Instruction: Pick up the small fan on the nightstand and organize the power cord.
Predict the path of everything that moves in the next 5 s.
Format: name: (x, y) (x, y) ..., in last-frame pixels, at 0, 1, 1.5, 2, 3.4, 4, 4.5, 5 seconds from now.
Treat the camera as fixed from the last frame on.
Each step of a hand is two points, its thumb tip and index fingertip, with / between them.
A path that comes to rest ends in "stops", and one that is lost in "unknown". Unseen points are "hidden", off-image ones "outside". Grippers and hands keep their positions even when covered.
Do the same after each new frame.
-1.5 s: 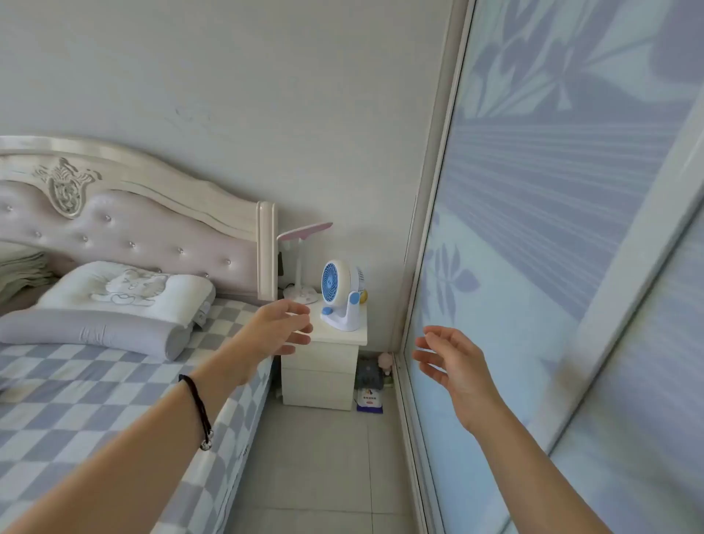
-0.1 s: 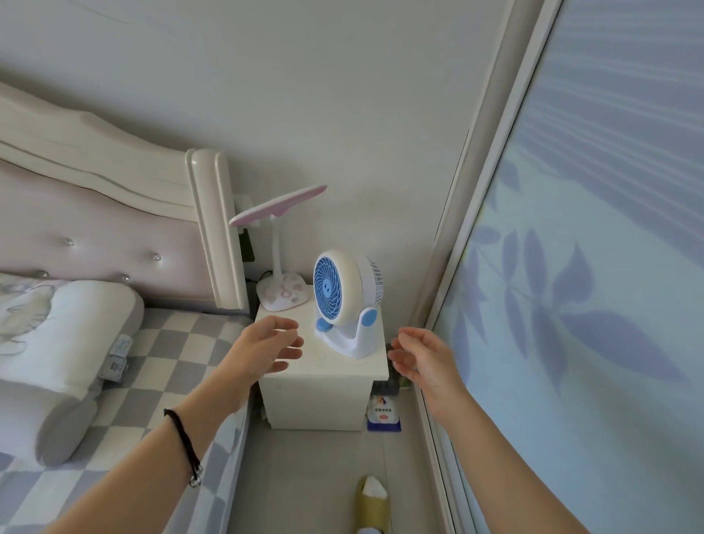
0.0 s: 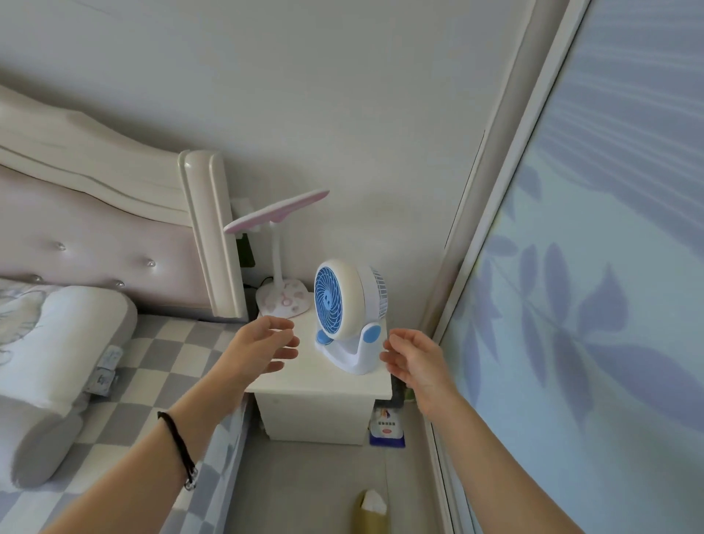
small white and blue fan: (351, 314) (357, 299) (339, 303) (315, 309) (309, 326) stops
white power cord with plug: hidden hidden hidden (346, 264) (338, 296) (345, 290) (343, 264) (350, 257)
left hand: (290, 329)/(296, 326) (364, 258)/(343, 246) (348, 278)/(326, 258) (327, 287)/(308, 264) (320, 286)/(303, 265) (320, 285)/(302, 266) (322, 285)/(304, 267) (341, 237)/(353, 240)
right hand: (388, 339)/(386, 335) (360, 295)/(375, 274) (340, 299)/(357, 276) (320, 313)/(338, 286) (327, 311)/(330, 321) (344, 277)/(338, 279) (343, 250)/(337, 250) (354, 269)/(348, 263)

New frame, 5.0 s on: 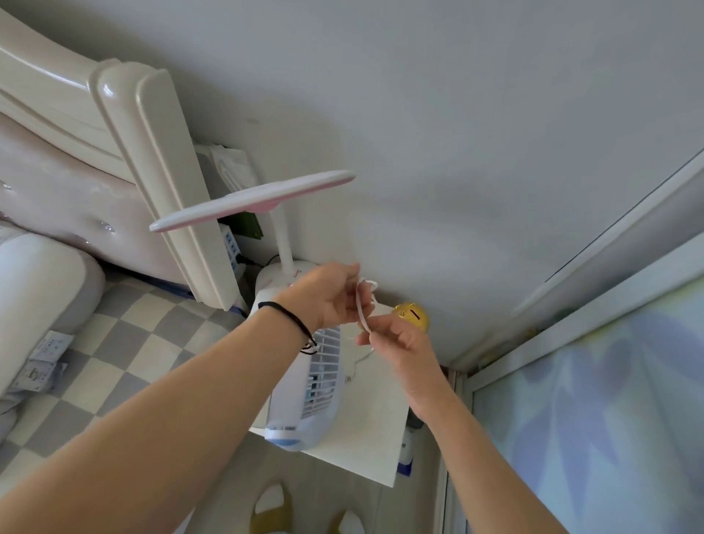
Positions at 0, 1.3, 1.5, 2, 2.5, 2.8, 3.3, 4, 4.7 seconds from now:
white power cord with plug: (364, 312) (512, 359) (453, 387) (458, 352) (408, 362) (421, 361) (429, 338) (400, 371) (377, 339)
left hand: (360, 266)/(375, 285) (400, 280)/(409, 307) (436, 303)/(437, 333) (322, 246)/(340, 261) (427, 308)/(430, 330) (405, 328)/(408, 348) (381, 295)/(361, 323) (398, 310)/(396, 333) (361, 299)/(351, 328)
right hand: (366, 336)/(354, 329) (597, 325)/(591, 319) (460, 373)/(454, 346) (486, 408)/(479, 422) (408, 369)/(401, 371) (428, 352)/(449, 366) (538, 360)/(539, 377) (406, 360)/(415, 349) (469, 337)/(472, 342)

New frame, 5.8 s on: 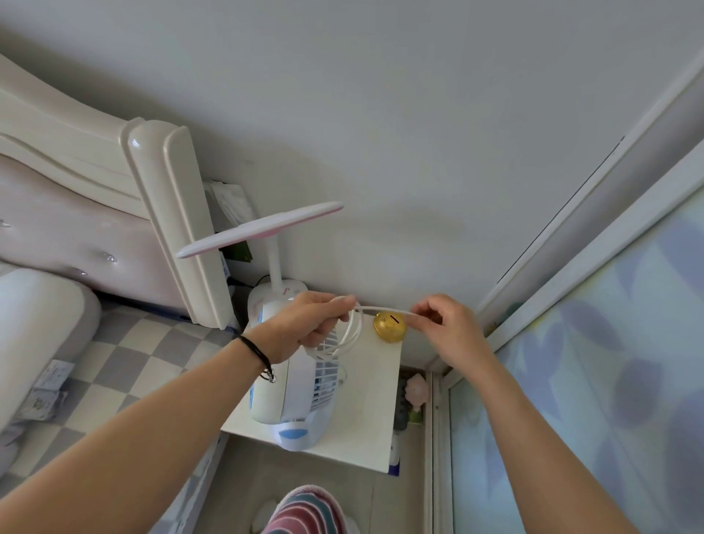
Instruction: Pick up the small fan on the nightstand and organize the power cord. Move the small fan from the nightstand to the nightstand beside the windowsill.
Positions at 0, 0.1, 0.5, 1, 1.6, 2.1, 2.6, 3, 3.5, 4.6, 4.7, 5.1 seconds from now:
small white and blue fan: (295, 377) (295, 377) (295, 377) (295, 377) (295, 377) (295, 377) (295, 377) (295, 377) (295, 377) (306, 379) (310, 383) (323, 393)
white power cord with plug: (348, 327) (346, 328) (350, 323) (364, 359) (375, 362) (372, 371) (377, 378) (364, 413) (357, 418) (335, 443) (347, 449) (374, 456)
left hand: (354, 300)/(348, 322) (343, 300)/(338, 319) (322, 286)/(328, 304) (336, 318)/(335, 319) (350, 315)/(347, 319) (353, 317)/(354, 322) (360, 352)/(371, 366) (268, 492)/(288, 486) (262, 421)/(253, 407) (277, 414)/(250, 380) (263, 408)/(245, 382) (295, 431)/(276, 404)
right hand: (402, 315)/(407, 319) (411, 319)/(415, 328) (382, 330)/(387, 314) (354, 379)/(357, 349) (394, 376)/(384, 355) (364, 389)/(361, 356) (356, 398)/(364, 393) (344, 431)/(353, 429) (338, 423)/(346, 428) (297, 452)/(319, 444) (311, 464)/(329, 444) (349, 482)/(356, 432)

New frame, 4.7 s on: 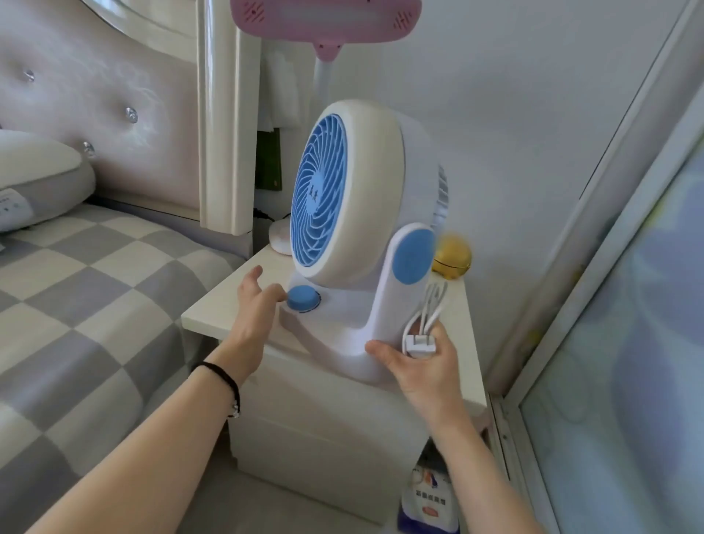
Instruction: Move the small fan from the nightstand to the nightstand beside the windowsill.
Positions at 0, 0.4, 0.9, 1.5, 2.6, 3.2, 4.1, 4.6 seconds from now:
small white and blue fan: (363, 237) (384, 240) (403, 244) (416, 251) (417, 228) outside outside hidden
white power cord with plug: (425, 323) (476, 323) (516, 338) (520, 348) (520, 301) (668, 14) outside outside
left hand: (285, 288)/(261, 263) (331, 319)/(302, 295) (328, 301)/(302, 282) (347, 300)/(316, 293) (334, 258)/(328, 246) outside unknown
right hand: (362, 349)/(391, 325) (438, 356)/(434, 314) (479, 345)/(479, 326) (456, 348)/(466, 328) (475, 287)/(477, 287) (585, 11)/(570, 37) outside unknown

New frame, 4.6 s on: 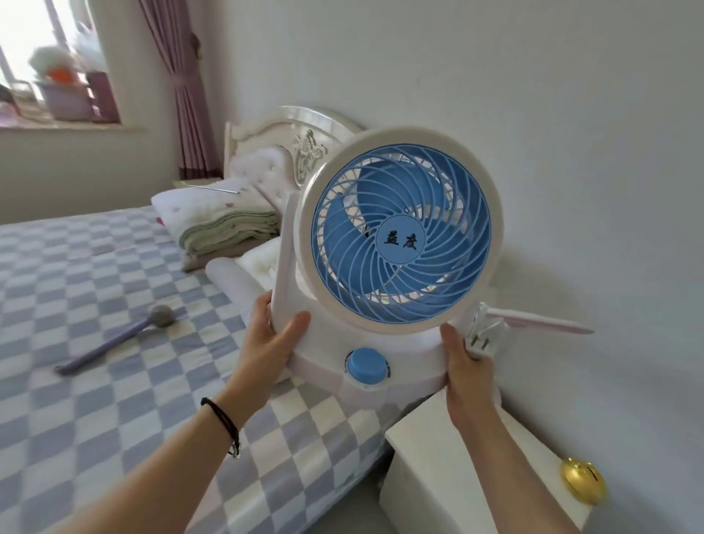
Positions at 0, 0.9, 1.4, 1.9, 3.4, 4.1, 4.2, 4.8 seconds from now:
small white and blue fan: (389, 268) outside hidden hidden hidden hidden hidden hidden
white power cord with plug: (484, 333) (181, 367) outside hidden hidden hidden hidden hidden
left hand: (304, 309)/(289, 289) outside unknown
right hand: (437, 325)/(441, 323) (135, 403)/(131, 391) outside unknown

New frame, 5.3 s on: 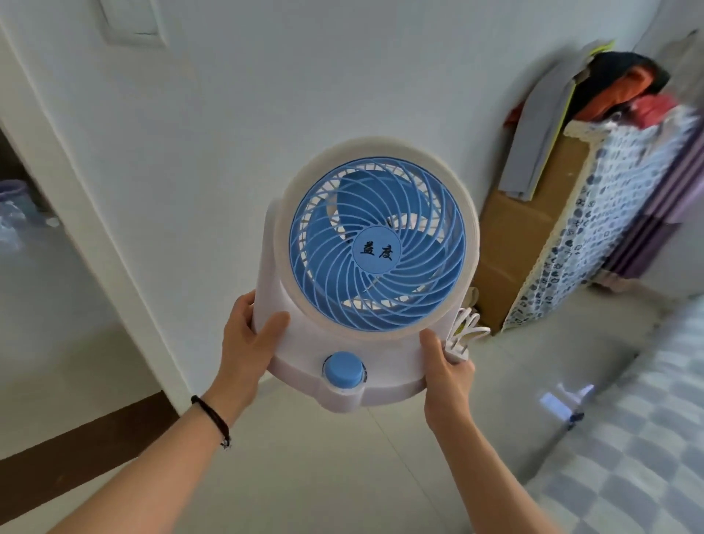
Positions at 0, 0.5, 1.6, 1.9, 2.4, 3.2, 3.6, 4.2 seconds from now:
small white and blue fan: (367, 275) (429, 239) (582, 187) (619, 194) (685, 190) outside outside outside
white power cord with plug: (464, 335) (502, 291) (630, 234) (661, 240) outside outside outside outside
left hand: (289, 316)/(274, 291) (373, 251)/(360, 240) (535, 183)/(529, 180) (569, 188)/(565, 183) (636, 184)/(630, 184) (686, 173)/(683, 172) outside outside
right hand: (420, 331)/(420, 333) (468, 285)/(467, 290) (599, 224)/(600, 231) (631, 228)/(635, 237) (703, 224)/outside outside outside outside

